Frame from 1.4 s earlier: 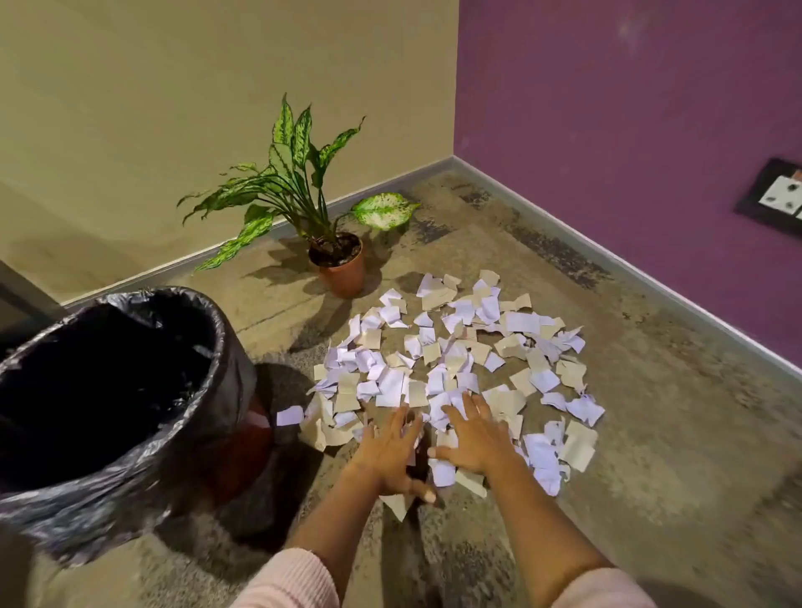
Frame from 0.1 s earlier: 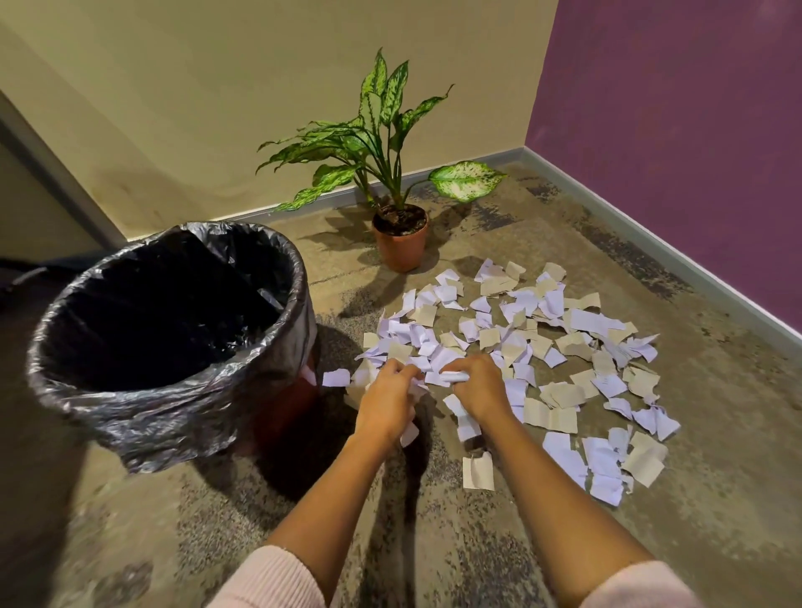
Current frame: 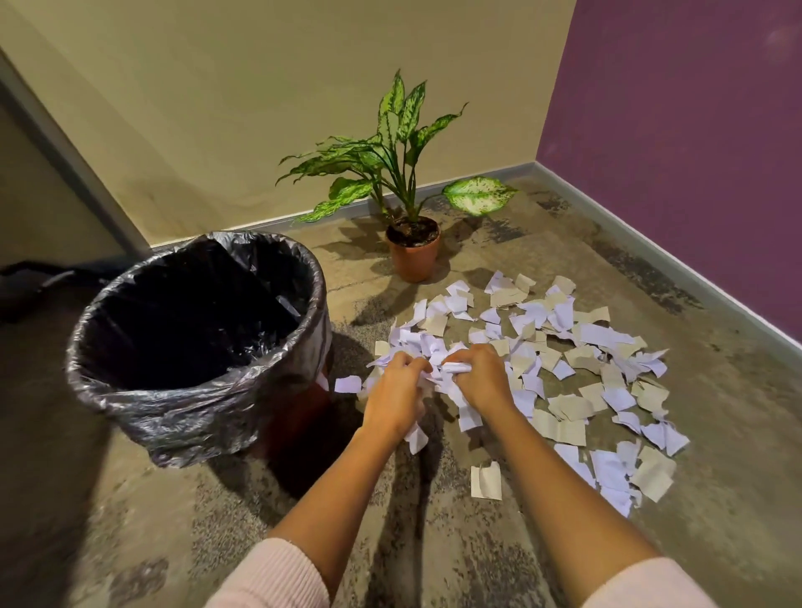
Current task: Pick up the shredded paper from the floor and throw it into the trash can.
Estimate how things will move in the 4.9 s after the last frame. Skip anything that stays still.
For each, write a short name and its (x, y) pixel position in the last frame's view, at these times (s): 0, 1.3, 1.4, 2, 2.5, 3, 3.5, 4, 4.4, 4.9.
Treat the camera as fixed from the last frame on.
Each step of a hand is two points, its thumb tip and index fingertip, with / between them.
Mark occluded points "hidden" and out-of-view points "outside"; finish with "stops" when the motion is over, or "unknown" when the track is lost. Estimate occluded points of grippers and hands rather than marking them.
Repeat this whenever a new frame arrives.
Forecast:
bunch of torn paper scraps: (435, 374) (250, 298) (245, 305) (260, 360) stops
bunch of torn paper scraps: (386, 359) (386, 359) (386, 359) (386, 359) (386, 359) (407, 379) (398, 406) (396, 403) (408, 410) (434, 425)
left hand: (415, 391)/(427, 370) (195, 323)/(219, 303) (196, 329)/(219, 313) (211, 289)/(221, 273) (378, 269)/(372, 236) (418, 430)/(394, 363) (406, 435)/(370, 363) (399, 437)/(365, 361) (401, 437)/(391, 382) (410, 432)/(417, 414)
right hand: (459, 375)/(445, 359) (248, 289)/(227, 282) (246, 303)/(224, 293) (231, 261)/(218, 241) (385, 268)/(376, 237) (434, 403)/(426, 363) (415, 434)/(388, 375) (410, 407)/(373, 359) (415, 417)/(392, 373) (457, 426)/(443, 408)

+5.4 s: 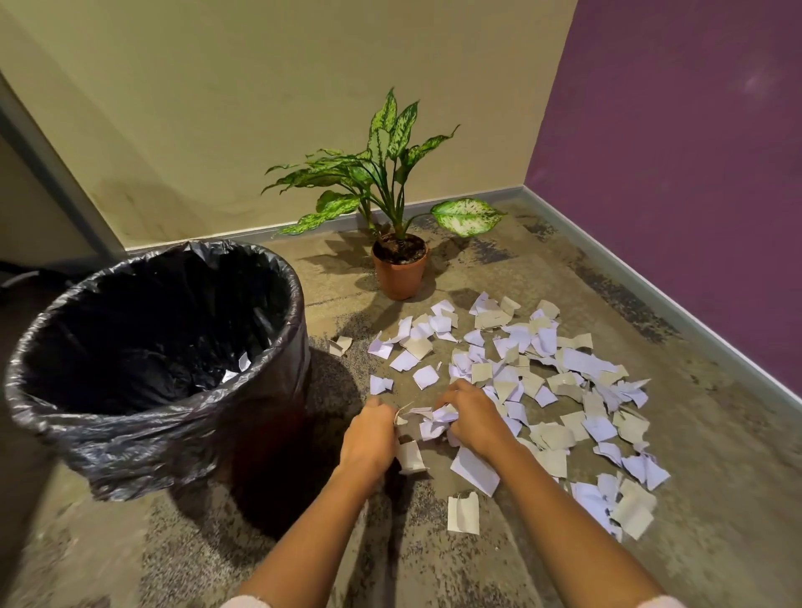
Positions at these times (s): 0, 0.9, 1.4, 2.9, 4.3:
bunch of torn paper scraps: (424, 420) (328, 243) (197, 276) hidden hidden
bunch of torn paper scraps: (415, 345) (415, 345) (415, 345) (415, 345) (401, 357)
left hand: (388, 430)/(391, 424) (267, 268)/(280, 258) (148, 305)/(151, 304) (398, 355)/(395, 324) (391, 397)/(354, 329)
right hand: (456, 425)/(435, 407) (355, 259)/(340, 238) (218, 269)/(207, 256) (424, 358)/(416, 327) (409, 368)/(395, 318)

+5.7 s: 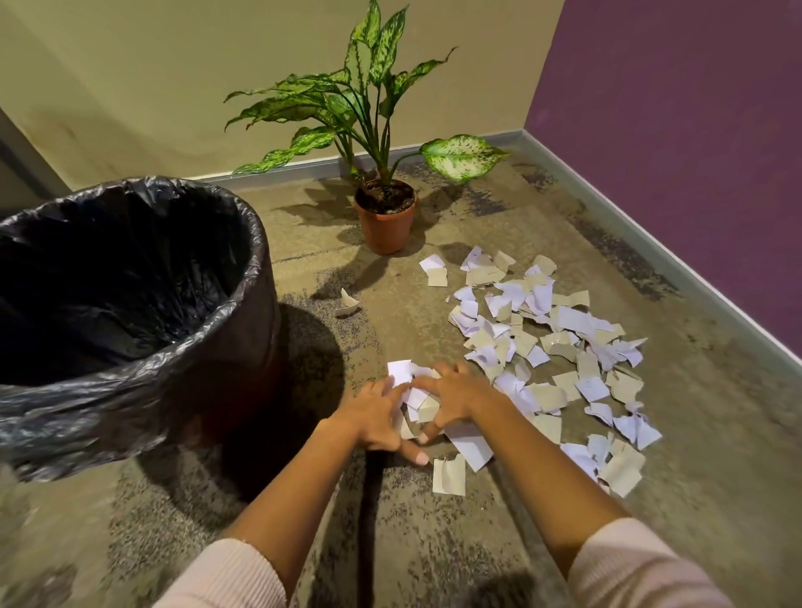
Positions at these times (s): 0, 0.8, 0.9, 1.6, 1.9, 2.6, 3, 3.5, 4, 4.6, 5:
bunch of torn paper scraps: (417, 401) (455, 430) (457, 431) (416, 279) (323, 192) (181, 254) (190, 327) stops
left hand: (420, 466)/(407, 382) (384, 419)/(405, 413) (377, 410)/(400, 406) (346, 277)/(365, 271) (242, 183)/(270, 181) (97, 269)/(124, 259) (82, 259)/(130, 250) (212, 180)/(218, 184) (369, 288)/(378, 278) (354, 334)/(356, 280) (354, 330)/(357, 309)
right hand: (429, 446)/(413, 381) (480, 433)/(459, 432) (481, 422)/(461, 423) (444, 277)/(413, 279) (348, 187)/(310, 188) (171, 235)/(147, 242) (177, 240)/(138, 233) (281, 196)/(260, 188) (423, 312)/(405, 295) (386, 384)/(387, 346) (400, 388)/(391, 353)

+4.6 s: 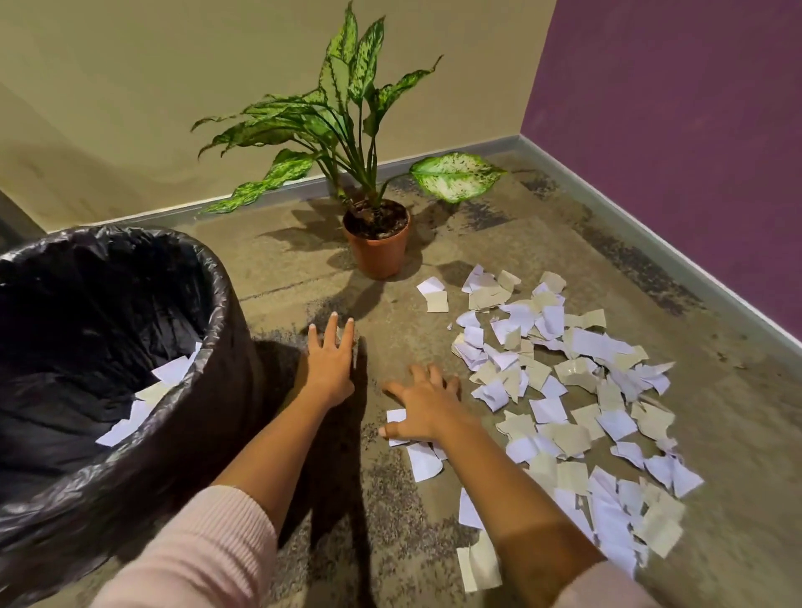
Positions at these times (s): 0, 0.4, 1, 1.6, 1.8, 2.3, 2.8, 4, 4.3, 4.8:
bunch of torn paper scraps: (564, 483) (564, 483) (564, 483) (542, 494) (544, 489) (540, 488) (535, 467) (444, 350) (328, 248) (161, 258)
left hand: (348, 376)/(348, 315) (349, 370)/(351, 345) (437, 467)/(440, 447) (481, 577)/(489, 448) (486, 538)/(498, 435) (536, 571)/(535, 429) (527, 503)/(528, 450) (399, 388)/(401, 366) (273, 276)/(272, 250) (16, 286)/(26, 272)
right hand: (386, 433)/(385, 387) (402, 436)/(390, 395) (465, 488)/(443, 450) (575, 565)/(607, 452) (595, 593)/(614, 464) (558, 559)/(569, 430) (563, 519)/(545, 457) (494, 370)/(468, 336) (363, 281)/(335, 266) (142, 265)/(115, 236)

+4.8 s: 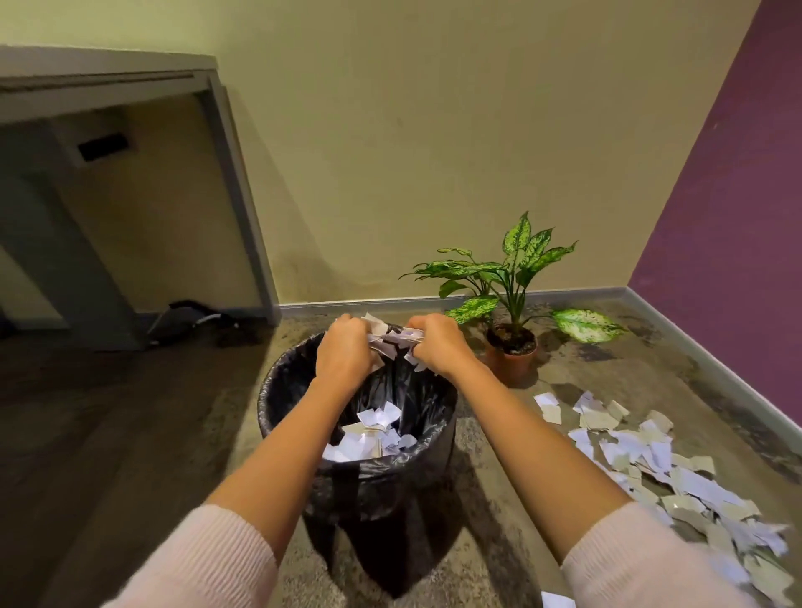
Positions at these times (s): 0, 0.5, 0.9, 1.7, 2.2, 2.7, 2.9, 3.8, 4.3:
bunch of torn paper scraps: (393, 341) (345, 387) (346, 425) stops
bunch of torn paper scraps: (573, 576) (573, 576) (573, 576) (573, 576) (573, 576) (555, 578) (559, 581) outside outside
left hand: (350, 347)/(350, 340) (318, 380)/(321, 364) (333, 369)/(339, 341) (542, 458)/(551, 413) (541, 590)/(547, 548) (534, 590)/(533, 565) (539, 581)/(545, 575) outside/(657, 573) (635, 595)/(635, 598)
right hand: (400, 346)/(386, 328) (355, 388)/(352, 358) (359, 372)/(361, 338) (563, 443)/(553, 414) (596, 559)/(574, 527) (577, 581)/(562, 541) (584, 581)/(575, 566) outside/(670, 580) outside/(658, 590)

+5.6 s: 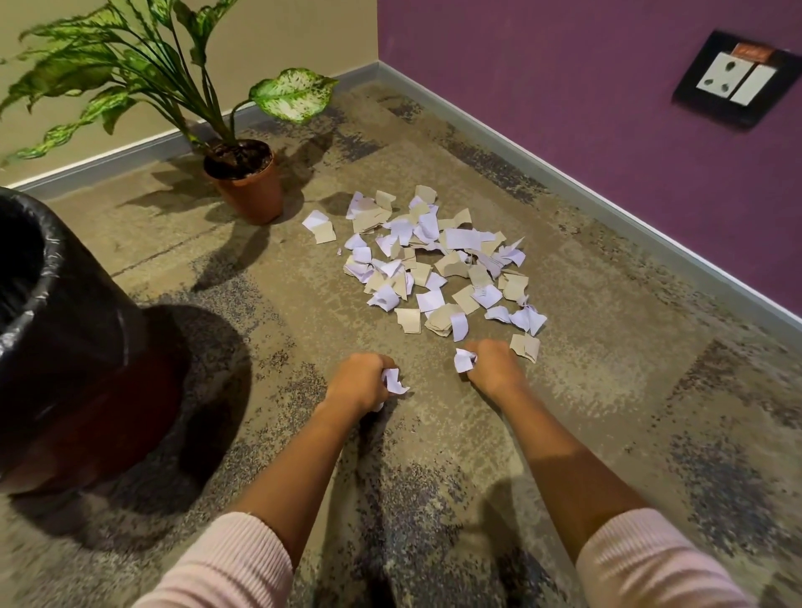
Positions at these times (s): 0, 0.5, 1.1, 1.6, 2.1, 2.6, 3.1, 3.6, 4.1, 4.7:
bunch of torn paper scraps: (429, 371) (431, 367) (351, 311) (96, 178) outside outside outside outside hidden hidden
left hand: (376, 395)/(390, 385) (386, 390)/(378, 389) (313, 333)/(305, 336) (89, 188)/(67, 201) outside outside (48, 189)/(28, 189) (330, 316)/(336, 314) (393, 360)/(380, 328) (419, 361)/(395, 299)
right hand: (467, 365)/(475, 368) (477, 357)/(468, 361) (401, 305)/(397, 310) (161, 202)/(138, 205) outside outside (146, 199)/(147, 195) (422, 299)/(412, 298) (503, 351)/(529, 312) (470, 328)/(471, 284)

